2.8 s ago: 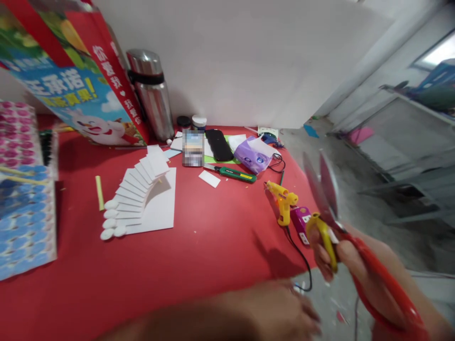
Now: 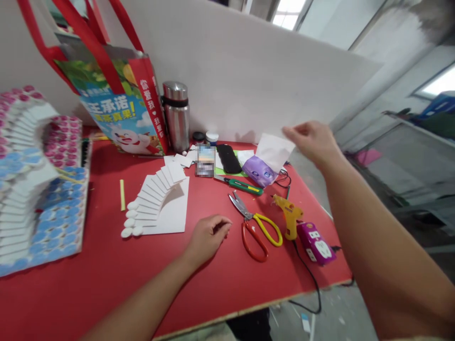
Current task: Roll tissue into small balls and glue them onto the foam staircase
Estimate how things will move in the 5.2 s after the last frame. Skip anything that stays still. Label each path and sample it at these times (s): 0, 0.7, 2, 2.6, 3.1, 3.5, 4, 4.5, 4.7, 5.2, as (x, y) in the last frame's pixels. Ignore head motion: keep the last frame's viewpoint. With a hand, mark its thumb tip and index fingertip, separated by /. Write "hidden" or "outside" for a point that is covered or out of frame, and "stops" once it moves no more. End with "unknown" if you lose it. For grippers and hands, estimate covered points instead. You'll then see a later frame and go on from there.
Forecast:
purple tissue pack: (259, 171) (244, 159) (237, 169) (233, 171) (225, 168) (212, 218) (204, 220) (202, 260) (209, 267) (211, 226)
white tissue sheet: (274, 152) hidden (247, 160) stops
white tissue sheet: hidden hidden hidden (235, 167) (243, 160) (236, 201) (273, 182) (237, 189) (196, 192) (196, 192)
white tissue sheet: hidden hidden hidden hidden hidden hidden (231, 203) (244, 281) (256, 288) (242, 208)
left hand: (228, 225)/(231, 230) (228, 226)/(231, 231) (229, 226)/(232, 230) (229, 226)/(231, 231) (219, 205)/(207, 183) (212, 212)/(208, 195) (198, 201)/(201, 204) (205, 230)/(207, 233) (214, 240)/(216, 244) (201, 201)/(211, 204)
right hand: (283, 131)/(290, 131) (250, 157)/(251, 159) (242, 171)/(241, 170) (236, 173)/(235, 168) (241, 167)/(244, 168) (230, 208)/(234, 207) (287, 177)/(281, 168) (253, 187)/(255, 189) (227, 194)/(226, 193) (249, 202)/(246, 175)

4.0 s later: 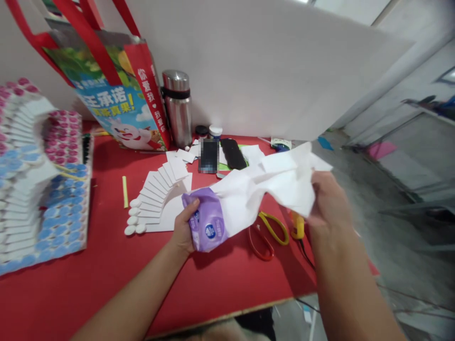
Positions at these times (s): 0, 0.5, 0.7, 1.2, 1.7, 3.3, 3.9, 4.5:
purple tissue pack: (208, 219) (206, 260) (213, 267) (215, 224) (222, 229) hidden hidden (248, 151)
white tissue sheet: (283, 180) (243, 188) (205, 219) stops
white tissue sheet: (236, 201) (250, 283) (264, 293) (249, 208) (242, 217) (290, 153) (208, 192) (208, 192)
left hand: (202, 199)/(204, 202) (208, 229)/(210, 232) (218, 240)/(220, 243) (204, 199)/(215, 201) (212, 204)/(226, 205) unknown
right hand: (298, 174)/(292, 164) (260, 185)/(262, 187) (231, 191)/(231, 190) (257, 202)/(252, 172) (227, 231)/(226, 225) (300, 161)/(305, 153) (241, 213)/(248, 183) (262, 154)/(259, 159)

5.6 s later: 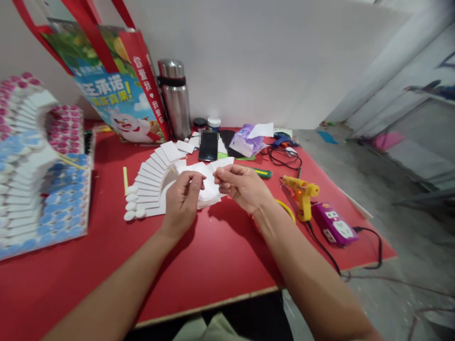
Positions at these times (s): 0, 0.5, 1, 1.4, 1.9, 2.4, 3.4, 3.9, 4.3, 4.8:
white tissue sheet: (210, 177) (210, 177) (211, 180) (219, 176) (234, 164) (251, 163) (219, 190) (209, 188) (211, 194) (219, 185)
left hand: (198, 175)/(204, 182) (193, 177)/(194, 186) (198, 178)/(196, 172) (208, 192)/(211, 182) (204, 187)/(209, 181) (214, 192)/(219, 184) (210, 188)/(208, 191) (199, 172)/(201, 184) (191, 165)/(202, 172) (201, 177)/(198, 181)
right hand: (216, 171)/(220, 176) (221, 173)/(220, 176) (235, 173)/(228, 169) (226, 182)/(223, 167) (255, 160)/(253, 151) (268, 157)/(263, 148) (242, 168)/(216, 174) (223, 182)/(220, 174) (227, 195)/(225, 187) (234, 180)/(234, 173)

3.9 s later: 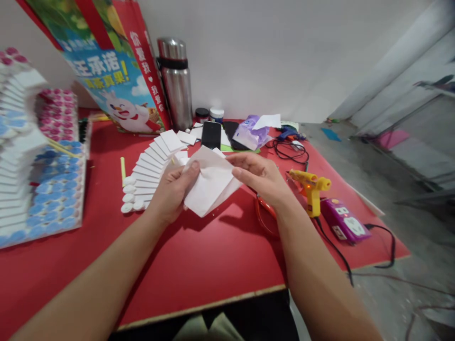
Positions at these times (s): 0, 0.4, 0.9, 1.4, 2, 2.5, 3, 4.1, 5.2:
white tissue sheet: (212, 181) (213, 188) (223, 178) (228, 181) (224, 185) (225, 183) (223, 182) (228, 193) (228, 184)
left hand: (202, 163)/(203, 176) (192, 154)/(204, 163) (204, 168)/(200, 172) (194, 171)/(205, 174) (204, 172)/(200, 177) (201, 161)/(199, 186) (201, 168)/(201, 179) (207, 178)/(206, 176) (203, 179)/(205, 171)
right hand: (229, 172)/(225, 165) (233, 186)/(230, 179) (240, 171)/(240, 164) (247, 162)/(244, 167) (237, 177)/(240, 170) (237, 166)/(236, 174) (236, 175)/(230, 168) (233, 182)/(240, 178) (241, 178)/(237, 173)

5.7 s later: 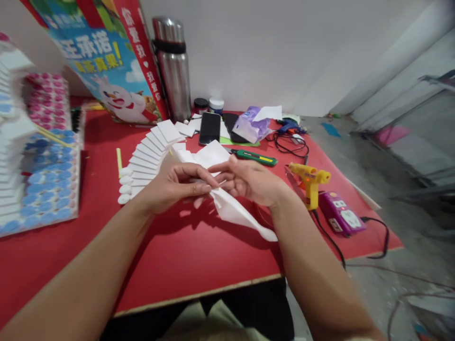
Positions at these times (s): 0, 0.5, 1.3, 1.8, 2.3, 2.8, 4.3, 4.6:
white tissue sheet: (235, 210) (219, 172) (250, 214) (247, 213) (246, 212) (246, 217) stops
left hand: (213, 188)/(216, 186) (188, 158)/(189, 151) (217, 180)/(216, 181) (212, 180)/(221, 178) (216, 176)/(216, 194) (214, 186)/(208, 194) (212, 179)/(209, 189) (209, 183)/(211, 178)
right hand: (227, 153)/(214, 173) (235, 194)/(241, 201) (209, 185)/(222, 191) (216, 176)/(222, 183) (222, 184)/(221, 193) (220, 182)/(223, 192) (219, 178)/(224, 191) (217, 175)/(218, 189)

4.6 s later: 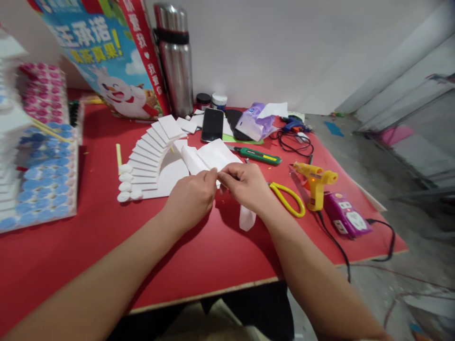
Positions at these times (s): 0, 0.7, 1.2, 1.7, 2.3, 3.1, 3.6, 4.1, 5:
white tissue sheet: (247, 216) (250, 215) (252, 216) (250, 217) (246, 214) (239, 203) (234, 210) (234, 208) (243, 203)
left hand: (211, 182)/(213, 177) (218, 171)/(225, 171) (217, 173)/(220, 174) (214, 173)/(219, 175) (217, 171)/(225, 169) (213, 166)/(218, 166) (213, 170)/(220, 172) (216, 170)/(225, 164) (218, 170)/(221, 170)
right hand: (219, 174)/(220, 188) (221, 172)/(222, 182) (218, 171)/(220, 181) (216, 173)/(223, 186) (221, 170)/(222, 183) (219, 163)/(218, 168) (216, 171)/(220, 176) (218, 166)/(219, 171) (223, 164)/(214, 178)

